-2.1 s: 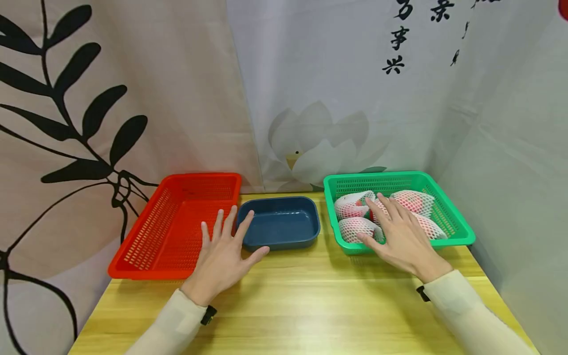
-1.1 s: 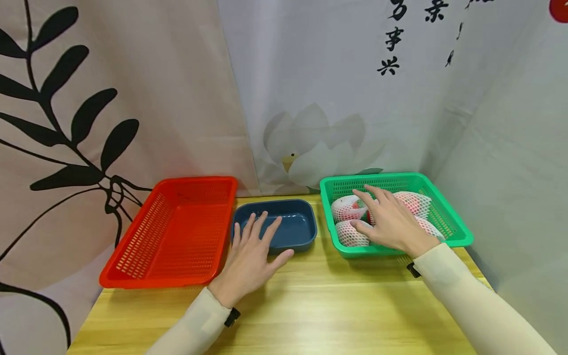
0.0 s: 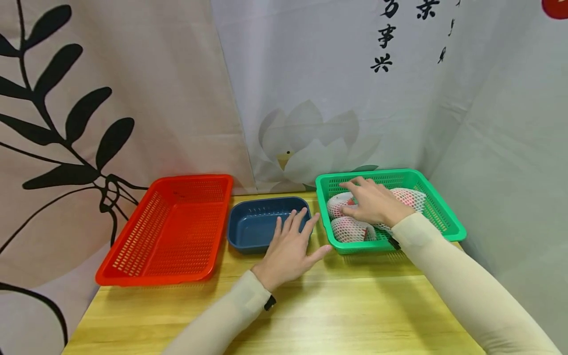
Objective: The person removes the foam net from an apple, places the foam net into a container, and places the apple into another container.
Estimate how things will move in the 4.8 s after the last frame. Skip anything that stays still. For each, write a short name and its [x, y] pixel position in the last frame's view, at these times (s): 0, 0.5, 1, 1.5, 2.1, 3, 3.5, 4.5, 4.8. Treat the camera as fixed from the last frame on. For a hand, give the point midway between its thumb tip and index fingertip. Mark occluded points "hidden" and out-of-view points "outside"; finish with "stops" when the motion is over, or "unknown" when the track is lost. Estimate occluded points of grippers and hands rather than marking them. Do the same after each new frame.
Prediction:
left hand: [319, 229] [327, 226] [332, 223] stops

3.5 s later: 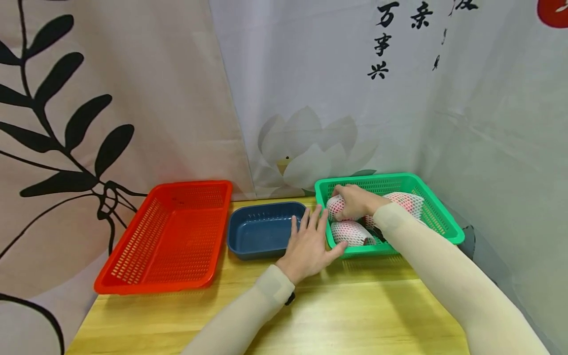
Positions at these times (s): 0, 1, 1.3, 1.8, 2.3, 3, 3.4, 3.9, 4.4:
red apple: [338, 206] [342, 201] [344, 203] [340, 208] [337, 214] [329, 222] [321, 229] [315, 239] [311, 247]
white foam net: [338, 206] [342, 201] [344, 203] [340, 207] [338, 214] [329, 221] [321, 228] [314, 238] [311, 247]
left hand: [331, 224] [331, 224] [330, 224] [319, 226] [309, 232] [295, 239] [291, 242] [287, 247] [280, 250]
right hand: [328, 207] [331, 200] [333, 201] [330, 205] [325, 212] [315, 221] [308, 227] [301, 236] [297, 245]

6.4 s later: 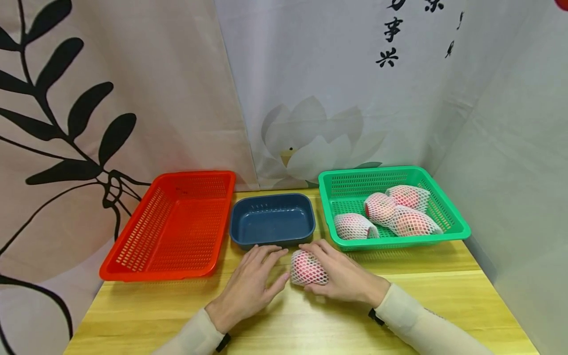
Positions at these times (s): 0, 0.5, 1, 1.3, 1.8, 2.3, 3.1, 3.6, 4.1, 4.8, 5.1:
red apple: [309, 268] [309, 267] [308, 266] [307, 264] [306, 258] [305, 257] [301, 257] [297, 254] [292, 252] [290, 251] [287, 251]
white foam net: [309, 268] [309, 267] [309, 266] [308, 264] [307, 258] [309, 257] [313, 255] [313, 251] [309, 248] stops
left hand: [283, 262] [285, 265] [285, 263] [285, 261] [285, 254] [290, 257] [301, 256] [301, 252] [292, 248] stops
right hand: [297, 266] [299, 266] [299, 265] [298, 262] [297, 256] [297, 255] [299, 248] [298, 246] [303, 245] [301, 252] [302, 243]

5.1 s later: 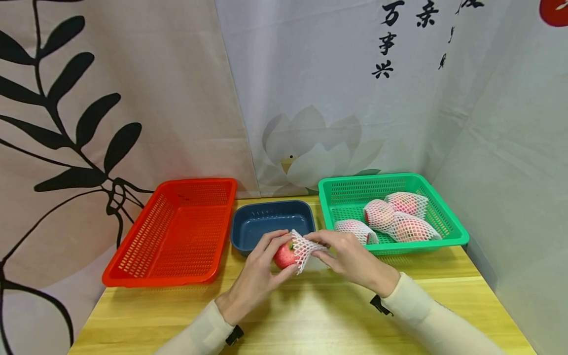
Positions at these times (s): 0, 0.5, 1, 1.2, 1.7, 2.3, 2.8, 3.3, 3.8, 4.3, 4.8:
red apple: [288, 255] [284, 251] [282, 252] [282, 253] [281, 254] [281, 254] [278, 254] [279, 254] [279, 252] [277, 251] [274, 249]
white foam net: [307, 250] [308, 244] [305, 232] [302, 226] [290, 213] [279, 213] [281, 218] [278, 225] [279, 226] [281, 225] [288, 230]
right hand: [302, 247] [304, 235] [300, 221] [297, 214] [288, 205] [276, 203] [276, 210] [276, 231] [278, 236] [279, 232] [284, 226]

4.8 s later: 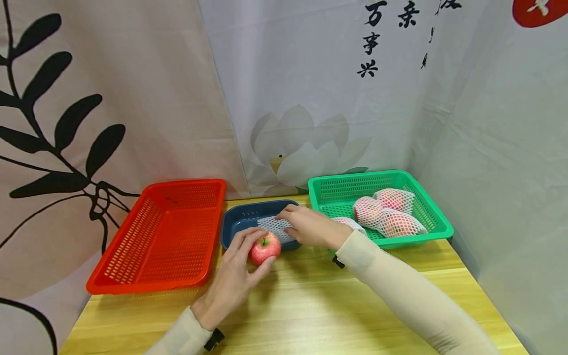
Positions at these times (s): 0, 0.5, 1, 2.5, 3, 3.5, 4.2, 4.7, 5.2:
red apple: [264, 248] [257, 242] [240, 231] [180, 205] [174, 203] [173, 201] [173, 209] [170, 212] [167, 218]
left hand: [266, 245] [265, 243] [249, 232] [186, 203] [178, 201] [175, 199] [174, 205] [173, 207] [170, 199]
right hand: [275, 226] [284, 228] [293, 229] [318, 213] [327, 209] [335, 204] [344, 200] stops

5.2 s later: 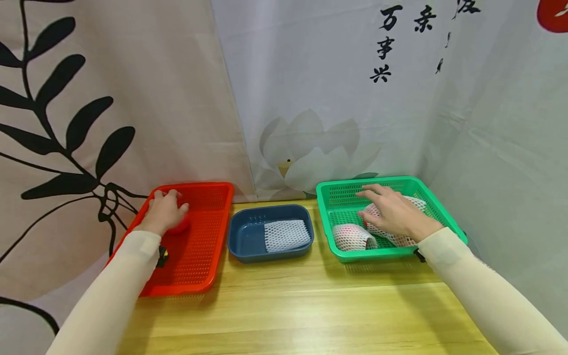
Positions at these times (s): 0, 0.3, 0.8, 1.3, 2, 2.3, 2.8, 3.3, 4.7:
left hand: [177, 202] [182, 196] [216, 206] [253, 221] [291, 237] [302, 239] [312, 242] [321, 240] unknown
right hand: [352, 204] [352, 204] [348, 204] [343, 210] [336, 223] [335, 225] [333, 229] [332, 233] [333, 240]

